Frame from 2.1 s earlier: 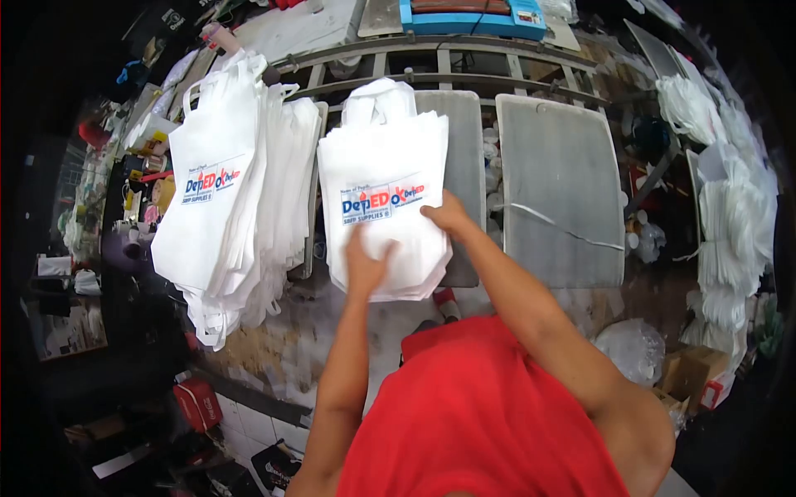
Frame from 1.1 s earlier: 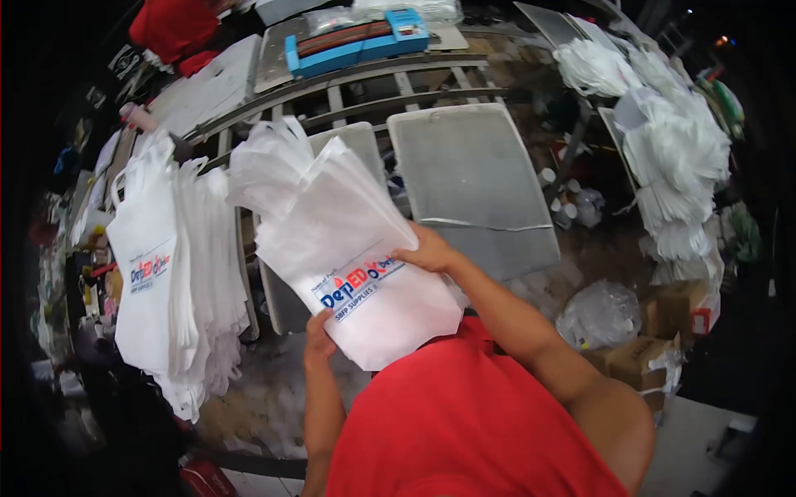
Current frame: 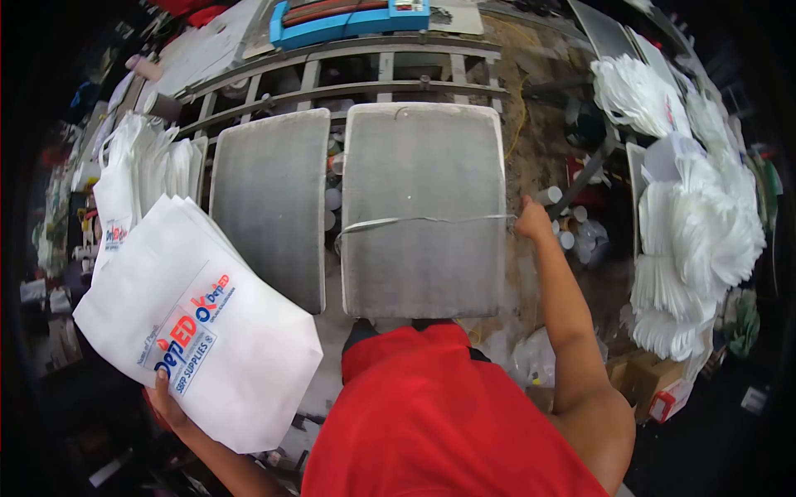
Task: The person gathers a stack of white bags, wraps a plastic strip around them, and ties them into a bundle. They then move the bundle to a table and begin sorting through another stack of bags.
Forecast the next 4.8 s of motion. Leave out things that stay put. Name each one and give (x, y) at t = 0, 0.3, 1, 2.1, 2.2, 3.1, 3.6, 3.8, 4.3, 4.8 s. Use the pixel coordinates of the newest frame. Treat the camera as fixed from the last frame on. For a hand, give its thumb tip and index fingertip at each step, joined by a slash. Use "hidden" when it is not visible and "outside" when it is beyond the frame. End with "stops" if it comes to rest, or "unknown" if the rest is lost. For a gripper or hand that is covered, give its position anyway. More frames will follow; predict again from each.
small stack of white printed tote bags: (197, 321) (203, 321) (388, 195) (425, 209) stops
thin white plastic strip: (429, 219) (423, 221) hidden hidden hidden (347, 228) stops
left hand: (161, 367)/(152, 339) (166, 368)/(156, 339) (316, 247)/(311, 183) (376, 201)/(357, 194) (379, 201)/(357, 188) (374, 256)/(363, 253) (380, 258)/(359, 255) (380, 258)/(361, 254) (361, 257)/(374, 251) (368, 267)/(375, 262)
right hand: (512, 210)/(514, 202) (376, 228)/(376, 217) (528, 205)/(467, 179) (482, 200)/(498, 184) (477, 197)/(495, 175) (477, 252)/(495, 244) (480, 250)/(495, 247) (481, 247)/(493, 244) (485, 249)/(484, 245) (404, 322)/(402, 268)

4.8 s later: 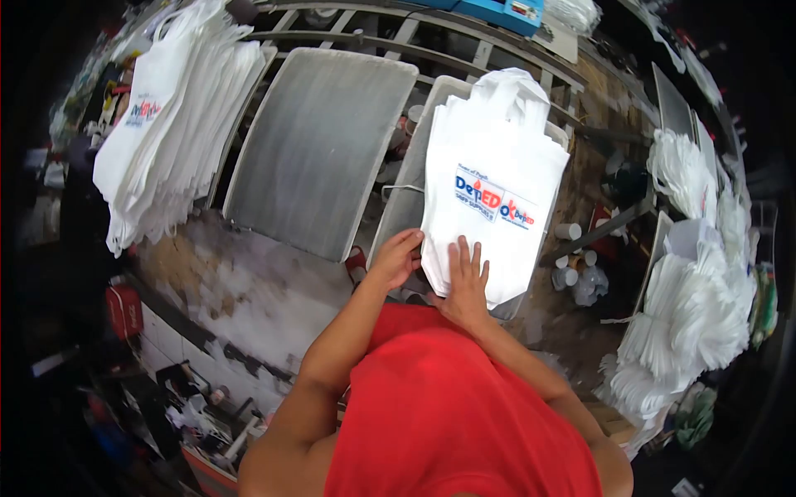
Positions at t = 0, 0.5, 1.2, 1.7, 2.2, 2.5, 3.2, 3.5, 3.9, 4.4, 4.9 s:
thin white plastic strip: (404, 188) (404, 188) (404, 188) (404, 188) (404, 188) (406, 188) (410, 188) (410, 178) (399, 181) (359, 196) hidden
large pile of white printed tote bags: (168, 118) (168, 118) (168, 118) (168, 118) (168, 118) (168, 118) (168, 118) (168, 118) (168, 118) (168, 118) (167, 101)
left hand: (419, 230)/(425, 229) (414, 245)/(417, 245) (408, 234)/(409, 226) (430, 214)/(418, 193) (427, 170)/(412, 153) (451, 110)/(434, 110) (399, 182)/(400, 175) (398, 169)/(397, 166) (386, 184)/(387, 165) (119, 232)/(113, 221) (95, 199)/(96, 190)
right hand: (435, 296)/(455, 243) (459, 269)/(459, 234) (437, 272)/(450, 237) (524, 253)/(531, 248) (518, 250)/(534, 243) (549, 184)/(567, 182) (535, 248)/(542, 244) (547, 237)/(555, 225) (552, 227)/(560, 219) (390, 201)/(384, 191) (120, 198)/(114, 190)

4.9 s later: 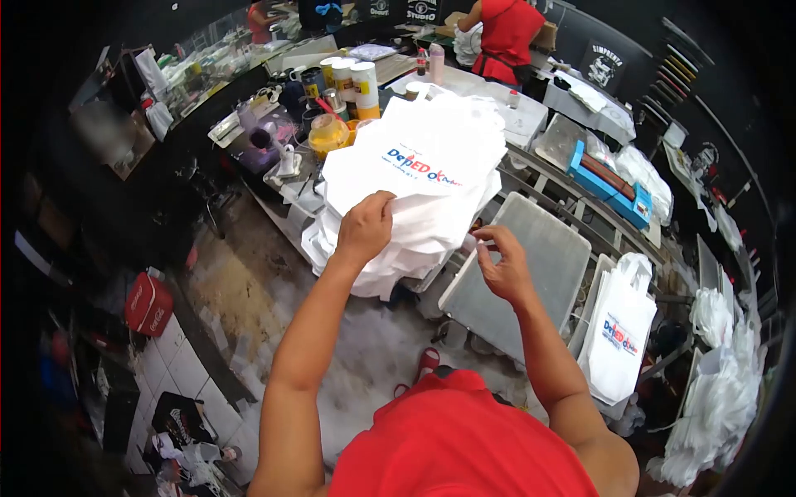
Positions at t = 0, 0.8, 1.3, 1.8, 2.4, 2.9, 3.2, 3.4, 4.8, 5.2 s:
left hand: (388, 207)/(391, 198) (377, 212)/(395, 196) (377, 172)/(382, 168) (376, 166)/(388, 156) (368, 169)/(380, 163) (368, 163)/(377, 156) (367, 165)/(379, 157) (367, 170)/(380, 163) (372, 169)/(383, 159) (373, 160)/(383, 151)
right hand: (481, 244)/(479, 231) (439, 223)/(430, 205) (432, 215)/(428, 211) (422, 196)/(422, 178) (418, 184)/(419, 186) (390, 212)/(391, 194) (392, 206)/(396, 201) (399, 193)/(402, 192) (410, 179)/(409, 173) (424, 218)/(422, 207)

